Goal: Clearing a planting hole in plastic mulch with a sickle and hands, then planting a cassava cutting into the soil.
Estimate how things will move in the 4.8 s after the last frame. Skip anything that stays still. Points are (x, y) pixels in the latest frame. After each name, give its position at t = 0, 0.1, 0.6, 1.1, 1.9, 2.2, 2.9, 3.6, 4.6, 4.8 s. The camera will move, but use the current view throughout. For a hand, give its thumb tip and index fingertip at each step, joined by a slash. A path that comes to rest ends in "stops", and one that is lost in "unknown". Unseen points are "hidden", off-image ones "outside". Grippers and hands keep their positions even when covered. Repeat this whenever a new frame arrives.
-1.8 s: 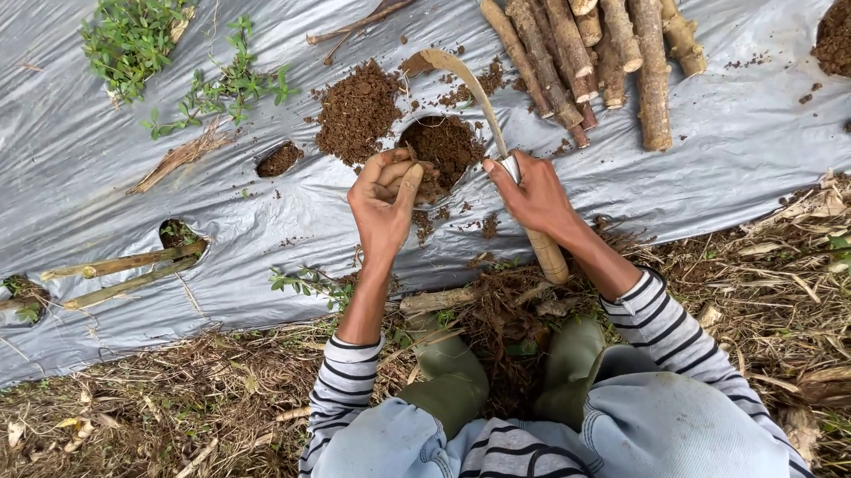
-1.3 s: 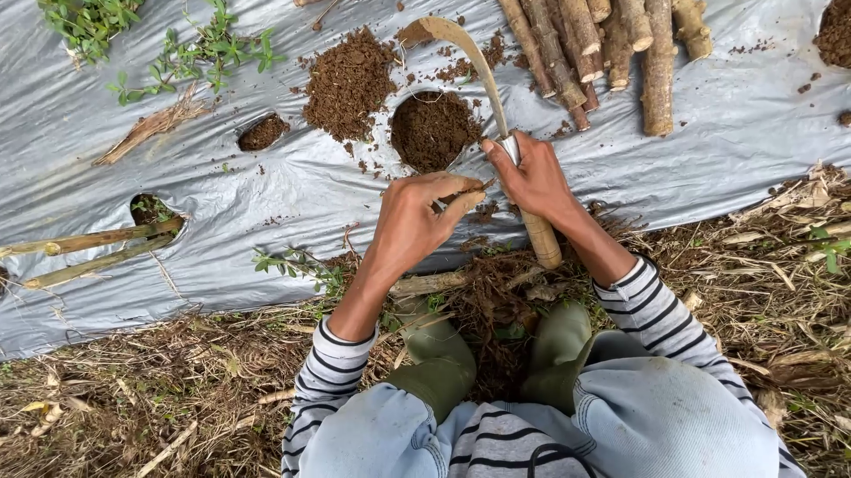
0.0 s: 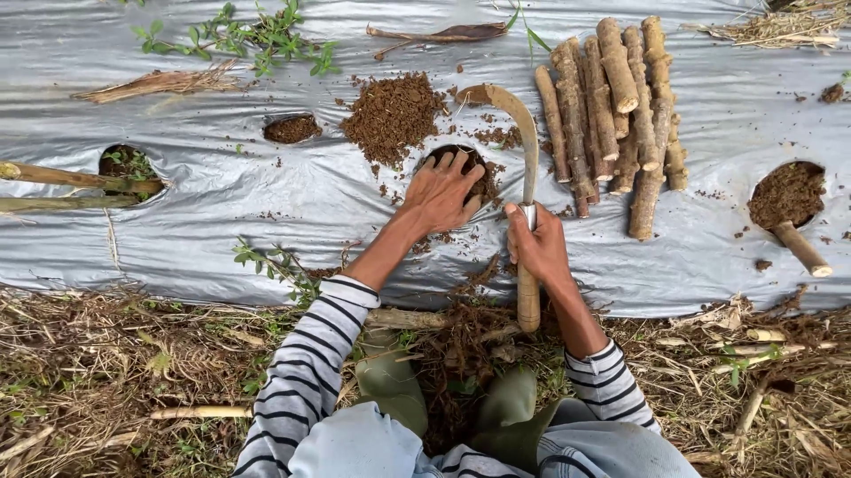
left hand: (477, 203)/(476, 181) (479, 202)/(479, 181) (468, 187)/(470, 172) (381, 136)/(375, 112) (484, 195)/(473, 167) (471, 196)/(480, 174) (471, 191)/(469, 167) (481, 202)/(473, 180) (471, 202)/(464, 206) (474, 200)/(463, 209)

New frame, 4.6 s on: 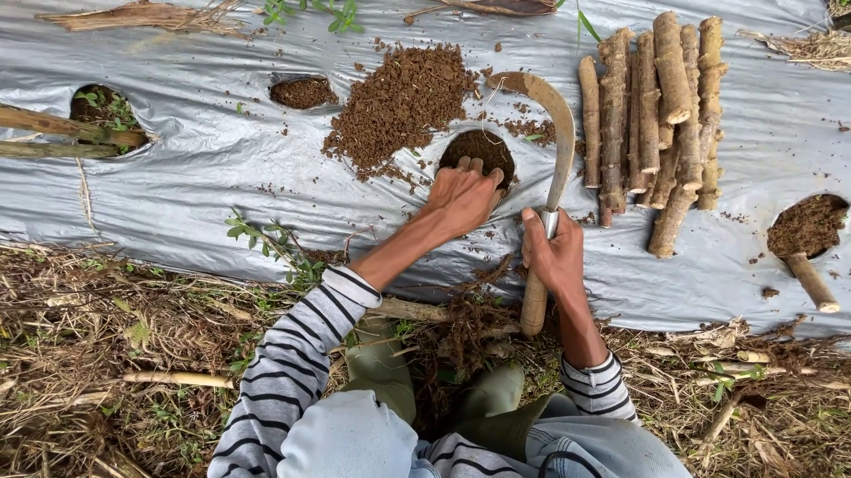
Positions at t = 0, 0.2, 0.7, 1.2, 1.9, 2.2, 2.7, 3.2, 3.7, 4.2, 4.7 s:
sickle with wooden handle: (552, 207) (552, 207) (550, 207) (551, 210) (568, 290) (573, 279) (533, 257) (560, 283) (537, 249) (558, 272) (528, 251)
left hand: (490, 195)/(481, 197) (494, 193)/(480, 200) (503, 185)/(493, 178) (422, 153)/(409, 152) (440, 170)/(438, 142) (446, 174)/(443, 173) stops
right hand: (530, 212)/(531, 236) (530, 212)/(530, 234) (529, 212)/(531, 236) (530, 215)/(532, 241) (560, 301)/(576, 306) (553, 287)/(572, 295) (520, 272)/(539, 275) (537, 291)/(562, 294) (516, 265)/(535, 266) (520, 278)/(540, 276) (512, 264)/(523, 266)

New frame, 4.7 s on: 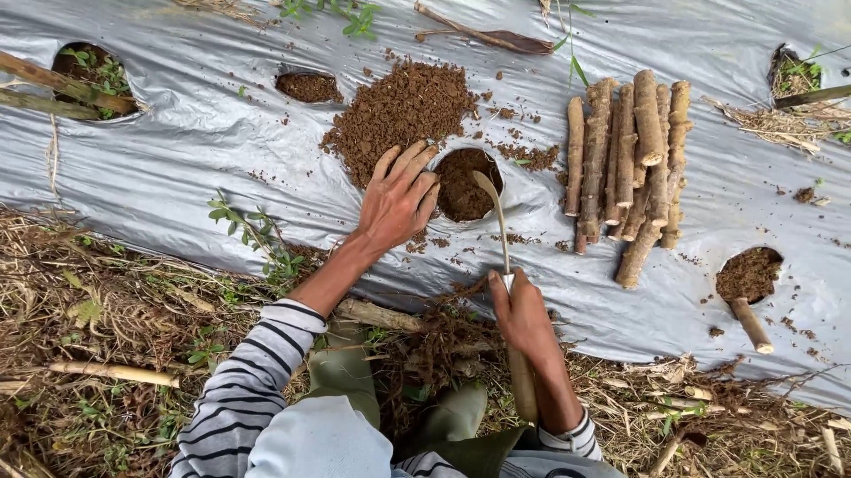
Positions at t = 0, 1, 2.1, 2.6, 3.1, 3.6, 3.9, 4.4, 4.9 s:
sickle with wooden handle: (507, 268) (510, 282) (517, 263) (501, 300) (504, 283) (500, 264) (512, 260) (523, 308) (504, 289)
left hand: (440, 187)/(436, 184) (438, 193)/(437, 188) (439, 195)/(437, 191) (432, 194)/(434, 173) stops
right hand: (491, 278)/(500, 283) (500, 301)/(506, 290) (507, 282)/(515, 286) (502, 310)/(503, 304) (500, 298)/(501, 291) (497, 283)/(502, 284) (503, 276)/(512, 279) (507, 321)/(518, 310) (491, 301)/(509, 305)

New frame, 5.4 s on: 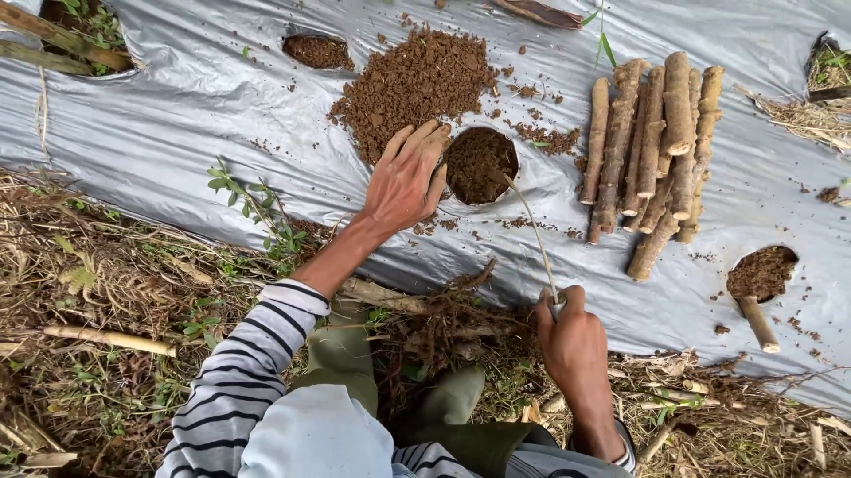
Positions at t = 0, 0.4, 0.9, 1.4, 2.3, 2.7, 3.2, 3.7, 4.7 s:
sickle with wooden handle: (553, 289) (540, 260) (589, 262) (572, 230) (560, 230) stops
left hand: (444, 164)/(447, 148) (449, 169)/(451, 152) (505, 197)/(514, 162) (496, 182)/(501, 156) (482, 193)/(474, 193) (494, 176)/(495, 165) (437, 135)/(455, 97) (442, 164)/(470, 127) (428, 195)/(417, 190)
right hand: (531, 296)/(546, 300) (526, 282)/(544, 283) (562, 261)/(560, 280) (550, 228)/(548, 244) (541, 232)/(539, 249) stops

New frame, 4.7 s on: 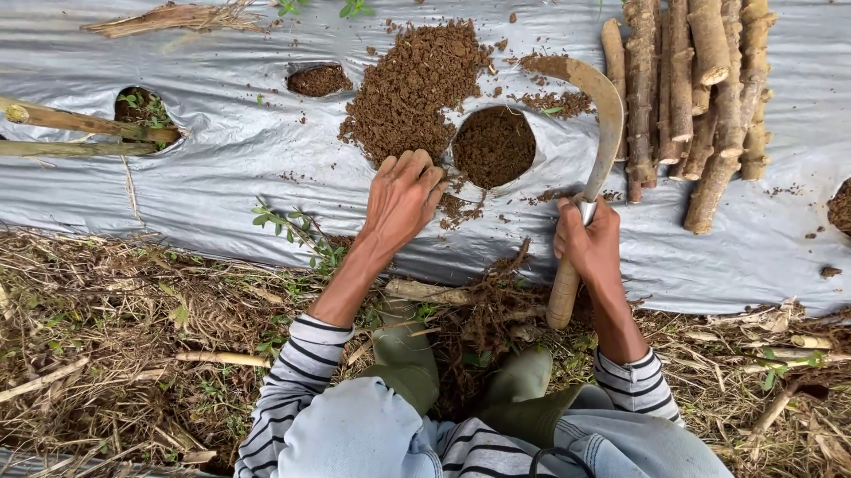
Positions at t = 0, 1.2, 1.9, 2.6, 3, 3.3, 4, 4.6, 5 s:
sickle with wooden handle: (588, 197) (605, 220) (808, 219) (774, 175) (768, 189) stops
cassava stem cutting: (717, 177) (717, 177) (717, 177) (717, 177) (737, 134) (731, 158) (606, 225) (515, 190) (498, 193)
left hand: (448, 185)/(438, 182) (519, 250)/(517, 240) (621, 214)/(614, 210) (631, 184)/(627, 185) (617, 184)/(615, 181) (597, 185)/(592, 182) (498, 169)/(499, 167) (468, 175)/(467, 169) (466, 176)/(469, 168)
right hand: (565, 201)/(567, 221) (584, 223)/(581, 242) (795, 222)/(766, 224) (756, 190)/(768, 191) (713, 168)/(733, 169) (695, 186)/(710, 188) (576, 240)/(592, 226) (505, 202)/(513, 178) (495, 205)/(495, 187)

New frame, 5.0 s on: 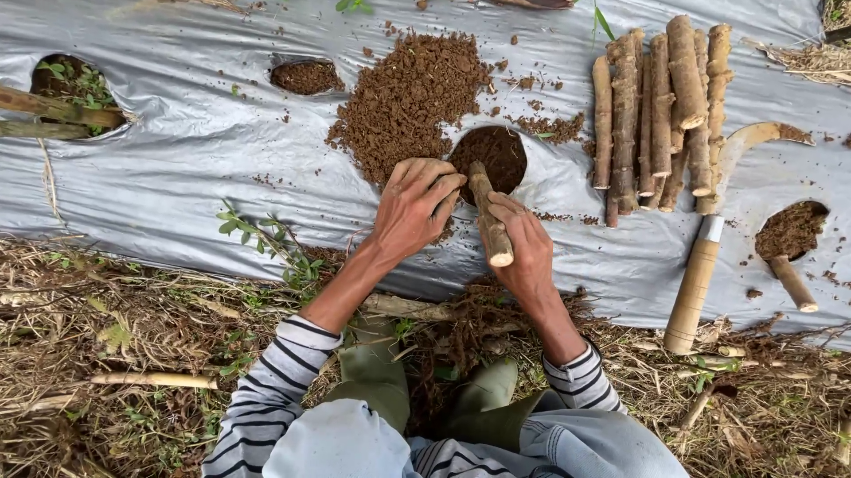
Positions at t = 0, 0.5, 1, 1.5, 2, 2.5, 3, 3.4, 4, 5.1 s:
left hand: (457, 194)/(461, 186) (455, 194)/(463, 188) (460, 195)/(467, 192) (462, 210)/(459, 197) (450, 218)/(452, 213) (423, 207)/(415, 187) (455, 196)/(450, 193) (454, 189)/(457, 185) (424, 167)/(392, 112) (414, 196)/(405, 169)

